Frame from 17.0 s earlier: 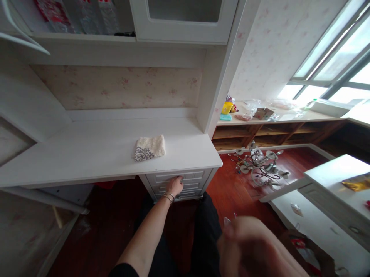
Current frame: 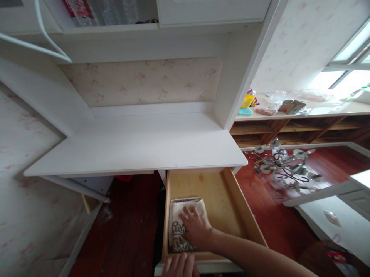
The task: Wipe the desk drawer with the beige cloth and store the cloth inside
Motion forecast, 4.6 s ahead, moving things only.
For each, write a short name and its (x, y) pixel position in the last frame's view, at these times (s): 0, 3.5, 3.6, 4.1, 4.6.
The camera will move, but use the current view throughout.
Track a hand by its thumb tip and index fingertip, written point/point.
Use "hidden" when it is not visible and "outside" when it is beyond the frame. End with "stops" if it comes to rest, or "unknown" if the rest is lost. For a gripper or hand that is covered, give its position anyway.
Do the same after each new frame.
beige patterned cloth: (186, 224) (218, 221) (206, 222) (184, 198) (188, 189)
right hand: (185, 239)/(179, 215) (225, 234)/(215, 216) (208, 235)/(201, 216) (181, 205)/(178, 191) (208, 185)/(205, 180)

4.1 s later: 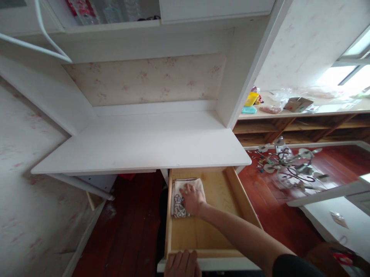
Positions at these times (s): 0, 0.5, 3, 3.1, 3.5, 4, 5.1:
beige patterned cloth: (186, 197) (191, 188) (216, 176) (221, 176) (233, 180) (248, 224) (182, 215)
right hand: (183, 203)/(181, 190) (211, 184)/(207, 179) (229, 155)/(227, 147) stops

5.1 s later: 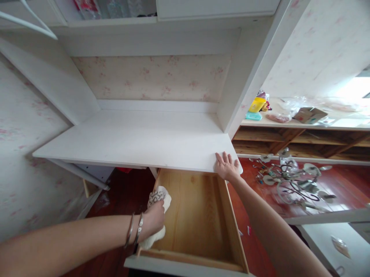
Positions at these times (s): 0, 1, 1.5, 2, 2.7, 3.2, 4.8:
beige patterned cloth: (157, 215) (179, 208) (171, 181) (197, 181) hidden hidden (138, 245)
left hand: (173, 213)/(156, 218) (175, 204)/(175, 200) (174, 182)/(173, 179) (205, 184)/(205, 180) unknown
right hand: (219, 161)/(218, 153) (218, 161)/(217, 153) (219, 161)/(218, 153) (219, 161)/(218, 153) (219, 160)/(219, 153) (219, 162)/(217, 153) (218, 170)/(217, 165)

